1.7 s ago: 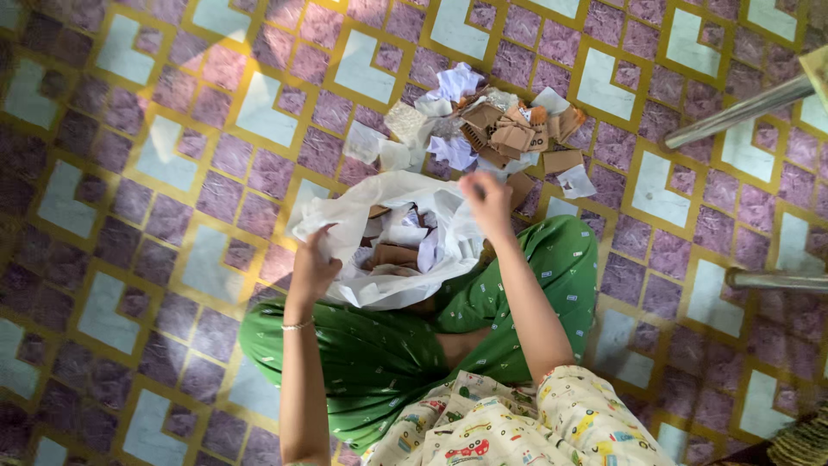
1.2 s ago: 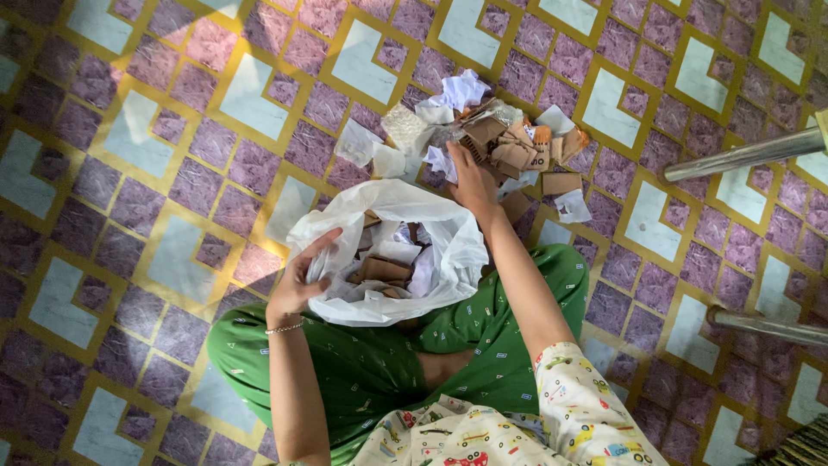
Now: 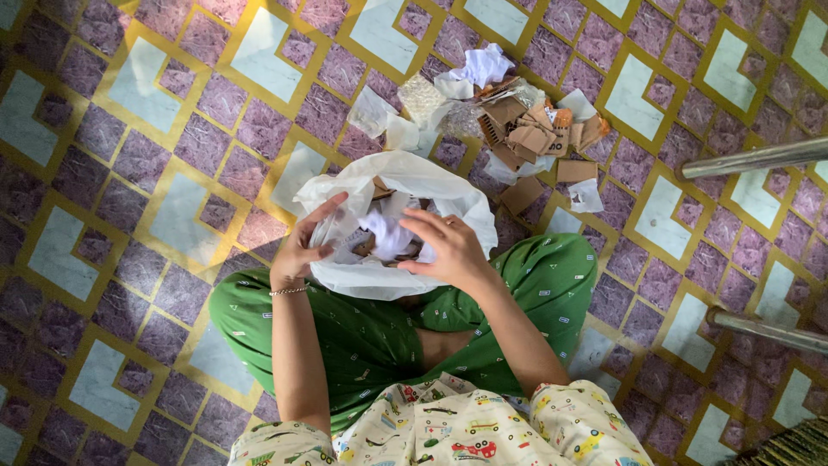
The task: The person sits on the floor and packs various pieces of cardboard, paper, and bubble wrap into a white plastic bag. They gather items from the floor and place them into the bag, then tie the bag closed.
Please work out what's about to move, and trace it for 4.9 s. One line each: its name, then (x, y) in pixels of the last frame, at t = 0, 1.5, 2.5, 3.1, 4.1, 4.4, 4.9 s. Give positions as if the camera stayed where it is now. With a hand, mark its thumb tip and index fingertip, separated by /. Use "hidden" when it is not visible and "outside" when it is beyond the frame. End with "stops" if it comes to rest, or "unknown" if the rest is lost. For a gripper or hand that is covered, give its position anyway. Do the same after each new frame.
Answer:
crumpled lavender paper: (388, 233) (360, 256) stops
plain brown cardboard rectangle: (521, 195) (504, 197) (401, 232) (390, 253) stops
right hand: (402, 262)/(405, 221) (490, 214)/(533, 181) (396, 264)/(416, 220) (486, 206)/(497, 196) (446, 213)/(451, 208) (448, 216)/(459, 205) (559, 213)/(580, 198)

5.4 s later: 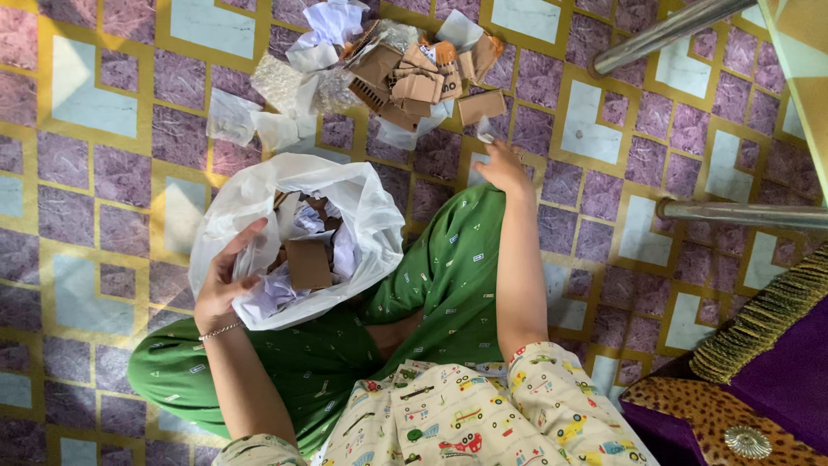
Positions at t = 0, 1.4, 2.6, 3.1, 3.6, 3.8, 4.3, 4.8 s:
white plastic bag: (300, 241) (291, 244) (293, 243) (281, 242) (303, 251) (305, 247) (303, 250) (299, 244)
small translucent plastic packet: (485, 129) (287, 258) stops
brown cardboard scrap: (415, 88) (415, 92) (427, 83) (256, 242) hidden hidden hidden (278, 224)
small white paper scrap: (276, 131) (276, 131) (276, 131) (276, 131) (276, 131) (276, 131) (290, 135) (284, 145)
left hand: (258, 283)/(261, 230) (234, 289)/(236, 231) (230, 289)/(230, 226) (215, 282)/(200, 227) (234, 316)/(239, 295) (234, 317)/(241, 300) (230, 319)/(239, 300) (230, 297)/(230, 264)
right hand: (472, 164)/(485, 140) (406, 126)/(411, 105) (409, 129)/(413, 98) (298, 262)/(280, 268) (356, 184)/(334, 182) (327, 136)/(308, 133) (322, 164)/(301, 155) (319, 165)/(296, 146)

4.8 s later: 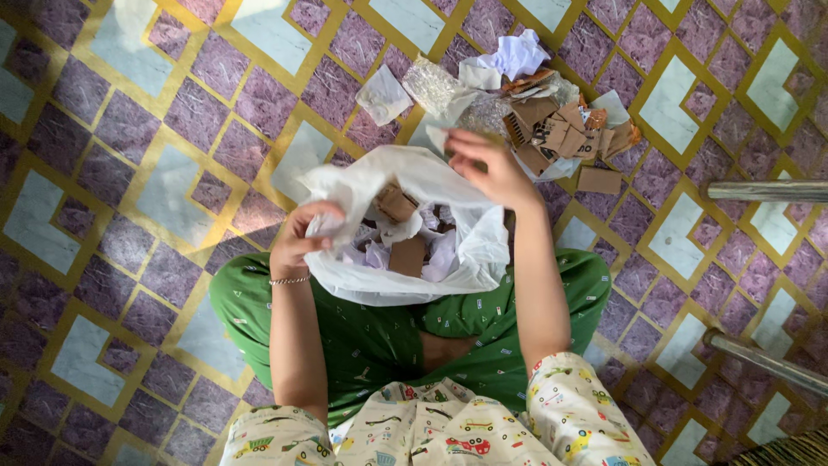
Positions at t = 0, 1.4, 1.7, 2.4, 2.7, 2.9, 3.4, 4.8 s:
bubble wrap piece: (433, 88) (433, 88) (429, 80) (413, 139) (376, 219) (381, 227) stops
left hand: (327, 248)/(338, 218) (328, 246)/(344, 225) (326, 243)/(343, 221) (317, 227)/(328, 194) (326, 227)/(333, 183) (331, 214)/(323, 167) (340, 224)/(348, 204) (333, 210)/(343, 196)
right hand: (455, 167)/(445, 143) (441, 143)/(427, 113) (437, 135)/(434, 97) (453, 164)/(454, 157) (404, 239)/(395, 233) (398, 250)/(385, 233) (445, 231)/(422, 227) (422, 132)/(402, 110)

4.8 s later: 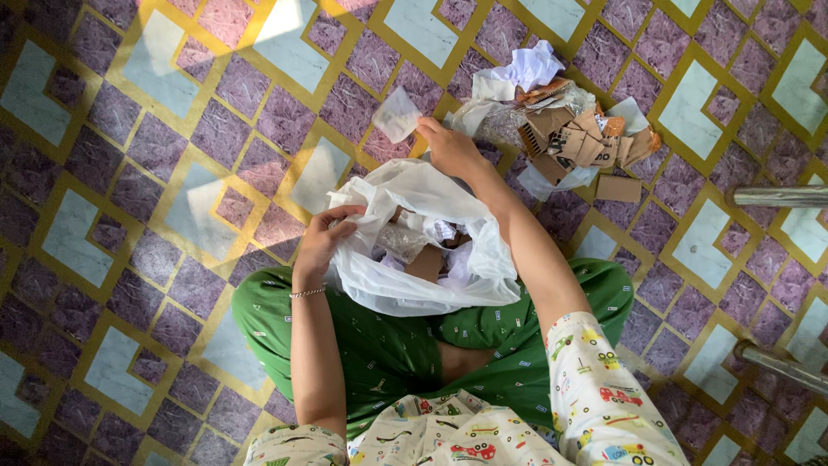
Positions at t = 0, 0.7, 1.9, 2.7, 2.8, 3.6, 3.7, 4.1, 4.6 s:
white plastic bag: (420, 238) (419, 240) (399, 285) (423, 279) (410, 262) (389, 268) (385, 263) (393, 272) (401, 272)
translucent white square sheet: (396, 115) (426, 156) hidden hidden hidden hidden hidden hidden hidden
black-striped cardboard piece: (533, 144) (533, 144) (533, 144) (533, 144) (533, 144) (533, 144) (533, 144) (533, 144) (517, 162)
left hand: (353, 228)/(363, 214) (350, 232)/(359, 211) (323, 310)/(280, 257) (361, 297)/(351, 242) (342, 275)/(318, 230) (317, 262)/(295, 241) (332, 262)/(308, 240) (345, 265)/(339, 242) (359, 274)/(354, 253)
right hand: (439, 150)/(419, 129) (456, 181)/(433, 169) (524, 271)/(533, 243) (511, 264)/(499, 232) (515, 256)/(516, 218) (484, 277)/(496, 242) (487, 282)/(484, 257) (519, 218)/(524, 192) (503, 205)/(501, 178)

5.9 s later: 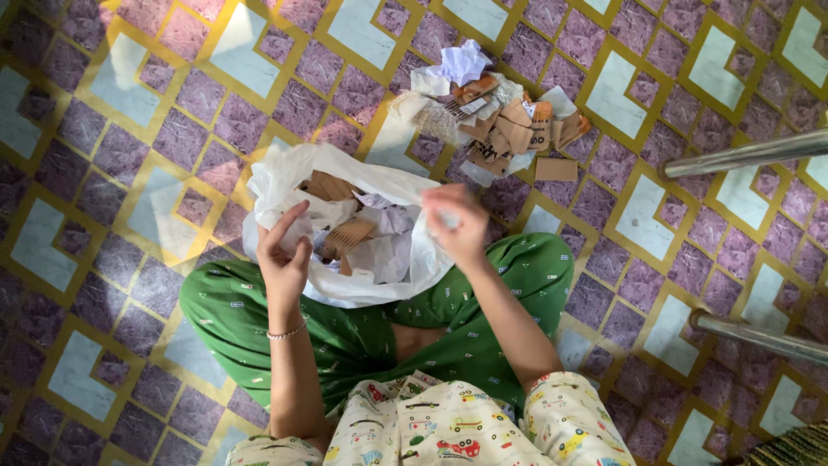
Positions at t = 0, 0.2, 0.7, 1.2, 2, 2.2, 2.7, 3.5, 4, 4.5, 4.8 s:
small brown cardboard square: hidden hidden (500, 142) (491, 145) (361, 222) stops
torn brown cardboard piece: (512, 135) (512, 135) (512, 135) (512, 135) (512, 135) (512, 135) (512, 135) (512, 135) (507, 150) (476, 180) (446, 192)
right hand: (428, 208)/(426, 205) (481, 162)/(489, 148) (484, 153)/(509, 137) (484, 143)/(493, 140) (398, 223)/(404, 212) (437, 195)/(441, 188) (507, 170)/(507, 172) (482, 163)/(521, 158) (493, 164)/(504, 165) (497, 181)/(506, 167) (477, 196)/(493, 174)

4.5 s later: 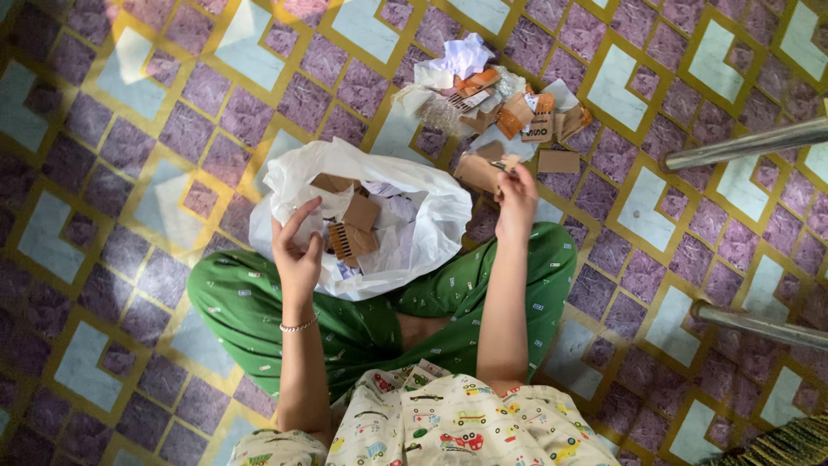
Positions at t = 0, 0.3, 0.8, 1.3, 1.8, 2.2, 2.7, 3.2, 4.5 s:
torn brown cardboard piece: (480, 172) (451, 184) (354, 240) (354, 240) (354, 240) (354, 240) hidden hidden hidden
creased brown cardboard rectangle: (490, 151) (490, 151) (490, 151) (490, 151) (493, 160) (490, 144) (358, 248) stops
thin white sheet scrap: (507, 142) (507, 142) (507, 142) (507, 142) (507, 142) (507, 142) (507, 142) (495, 149) (493, 132)
right hand: (501, 174)/(510, 160) (481, 188)/(498, 166) (497, 176)/(500, 168) (495, 169)/(518, 161) (485, 176)/(507, 167) (492, 152)/(496, 149) (414, 194)/(416, 180) (484, 166)/(491, 161) (511, 148)/(517, 147)

